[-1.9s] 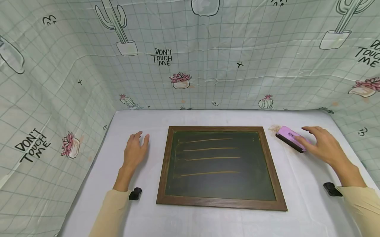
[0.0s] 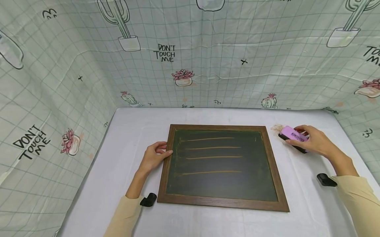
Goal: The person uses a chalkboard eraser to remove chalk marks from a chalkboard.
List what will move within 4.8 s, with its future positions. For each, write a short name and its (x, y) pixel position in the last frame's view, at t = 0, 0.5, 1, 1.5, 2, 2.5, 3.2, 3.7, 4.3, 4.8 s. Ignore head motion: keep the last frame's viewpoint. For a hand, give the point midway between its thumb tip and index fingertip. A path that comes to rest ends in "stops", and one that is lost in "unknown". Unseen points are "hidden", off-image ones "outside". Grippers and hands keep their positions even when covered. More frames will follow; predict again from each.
purple chalkboard eraser: (294, 138) (294, 138) (294, 138) (293, 136) (286, 133) (277, 130) (260, 129) (252, 131) (246, 135) (241, 135)
right hand: (291, 135) (291, 136) (292, 136) (291, 134) (284, 132) (274, 131) (257, 131) (249, 132) (243, 135) (238, 135)

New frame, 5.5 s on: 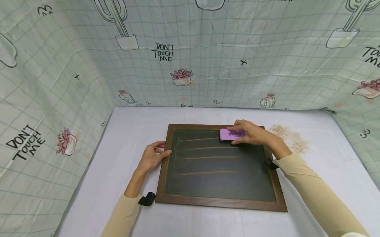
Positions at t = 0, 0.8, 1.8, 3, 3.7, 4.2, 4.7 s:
purple chalkboard eraser: (233, 135) (223, 135) (207, 137) (189, 139) (194, 139) (202, 138) (208, 137)
right hand: (230, 136) (220, 137) (207, 139) (189, 140) (194, 140) (201, 139) (207, 139)

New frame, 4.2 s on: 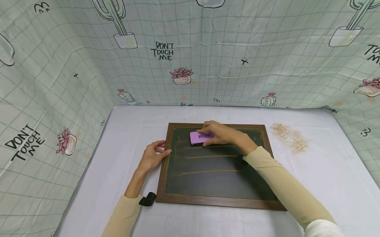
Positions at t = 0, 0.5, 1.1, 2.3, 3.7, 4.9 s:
purple chalkboard eraser: (202, 138) (209, 136) (218, 136) (236, 135) (246, 144) (235, 144)
right hand: (201, 139) (208, 138) (217, 137) (233, 137) (243, 146) (233, 146)

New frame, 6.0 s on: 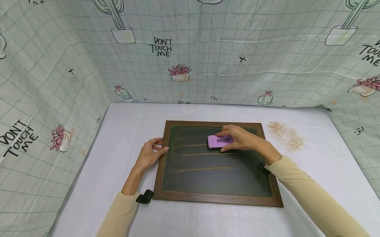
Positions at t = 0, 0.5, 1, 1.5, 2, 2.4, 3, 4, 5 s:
purple chalkboard eraser: (220, 142) (214, 142) (209, 142) (201, 143) (193, 143) (186, 144) (188, 144) (203, 144) (216, 143)
right hand: (219, 143) (213, 144) (208, 144) (201, 145) (193, 145) (187, 146) (189, 146) (203, 145) (215, 144)

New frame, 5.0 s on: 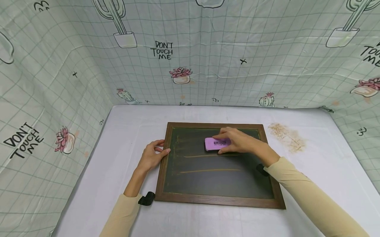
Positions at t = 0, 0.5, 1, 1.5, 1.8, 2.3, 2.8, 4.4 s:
purple chalkboard eraser: (217, 144) (225, 143) (232, 144) (234, 144) (240, 145) (245, 149) (246, 155) (232, 154)
right hand: (216, 146) (224, 144) (231, 144) (232, 145) (237, 146) (242, 151) (243, 155) (230, 155)

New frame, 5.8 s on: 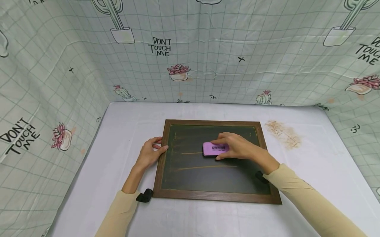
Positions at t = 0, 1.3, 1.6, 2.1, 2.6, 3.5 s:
purple chalkboard eraser: (216, 149) (199, 151) (194, 151) (187, 153) (190, 153) (204, 153)
right hand: (215, 151) (199, 152) (194, 153) (188, 154) (191, 154) (204, 155)

